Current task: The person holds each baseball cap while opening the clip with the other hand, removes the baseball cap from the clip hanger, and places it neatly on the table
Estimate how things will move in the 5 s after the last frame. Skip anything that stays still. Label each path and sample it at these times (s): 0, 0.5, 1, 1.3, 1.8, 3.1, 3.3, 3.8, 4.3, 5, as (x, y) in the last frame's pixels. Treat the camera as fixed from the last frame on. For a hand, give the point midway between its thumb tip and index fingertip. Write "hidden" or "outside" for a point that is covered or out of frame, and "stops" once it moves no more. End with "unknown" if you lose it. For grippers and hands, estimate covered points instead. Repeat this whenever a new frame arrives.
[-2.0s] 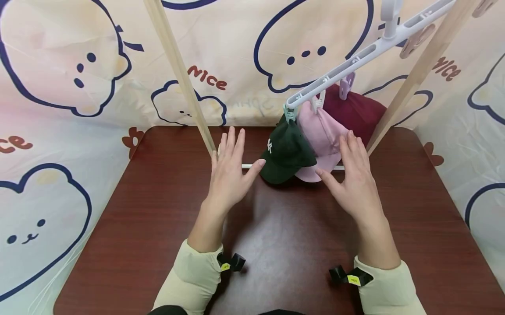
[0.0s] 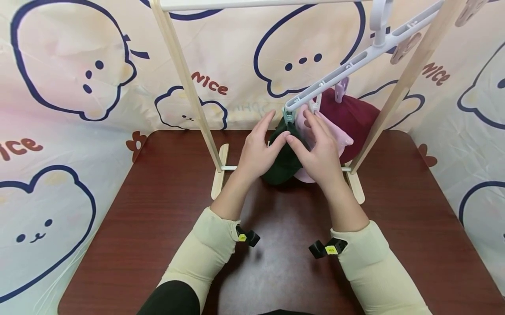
white plastic clip hanger: (373, 53) (373, 53) (373, 51) (372, 51) (364, 51) (355, 50) stops
left hand: (277, 120) (279, 115) (280, 112) (280, 113) (277, 120) (280, 133) (280, 133) (279, 128) (280, 123) (282, 123)
right hand: (291, 123) (287, 116) (283, 114) (281, 116) (280, 122) (279, 129) stops

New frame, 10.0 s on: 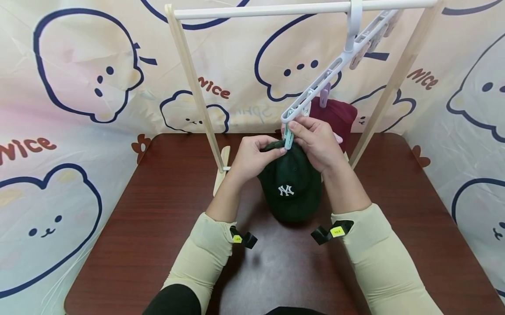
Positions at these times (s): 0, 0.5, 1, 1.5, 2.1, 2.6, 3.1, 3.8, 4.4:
dark green baseball cap: (290, 183) (290, 182) (289, 182) (282, 181) (266, 183) (250, 180) (235, 175) (209, 179) (185, 179)
left hand: (280, 147) (279, 147) (279, 147) (271, 151) (251, 153) (232, 151) (216, 147) (188, 150) (158, 151)

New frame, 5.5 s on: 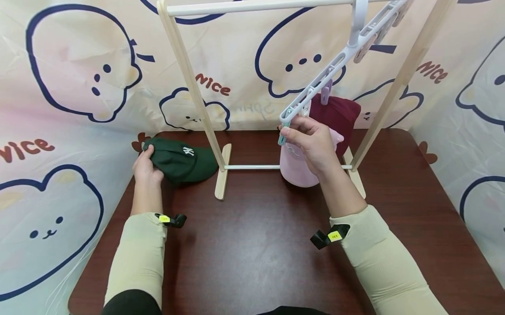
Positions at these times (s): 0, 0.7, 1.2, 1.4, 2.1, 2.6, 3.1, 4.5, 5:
right hand: (279, 124) (279, 126) (279, 126) (279, 126) (280, 126) (282, 129) (282, 132) (285, 132) (310, 111)

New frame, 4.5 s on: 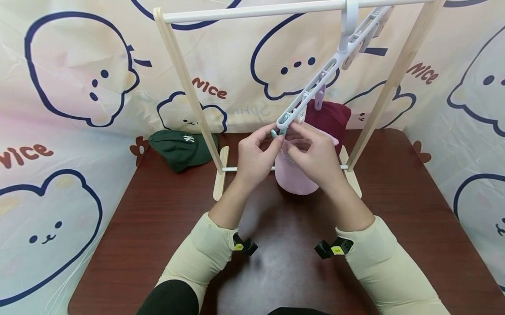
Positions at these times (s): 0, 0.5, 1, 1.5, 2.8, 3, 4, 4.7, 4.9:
pink baseball cap: (295, 166) (295, 166) (295, 166) (295, 166) (295, 166) (295, 166) (300, 168) (303, 168) (305, 171)
white plastic clip hanger: (339, 57) (339, 57) (336, 59) (336, 62) (326, 62) (326, 62) (329, 61) (333, 61) (334, 62)
left hand: (277, 129) (276, 130) (273, 128) (267, 124) (283, 135) (281, 131) (283, 119) stops
right hand: (280, 133) (303, 112) (287, 109) (285, 106) (282, 109) (282, 110) (280, 104) stops

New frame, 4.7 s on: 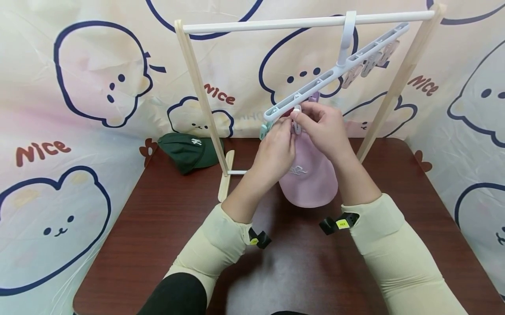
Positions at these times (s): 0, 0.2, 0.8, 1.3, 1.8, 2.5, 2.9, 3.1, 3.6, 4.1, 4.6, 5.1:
pink baseball cap: (308, 169) (310, 171) (310, 167) (308, 168) (306, 166) (305, 166) (305, 167) (304, 167) (306, 168) (302, 167) (302, 169) (294, 179)
left hand: (290, 126) (289, 126) (288, 125) (290, 126) (290, 126) (290, 126) (290, 127) (290, 127) (290, 132) (291, 130) (291, 132) (288, 145)

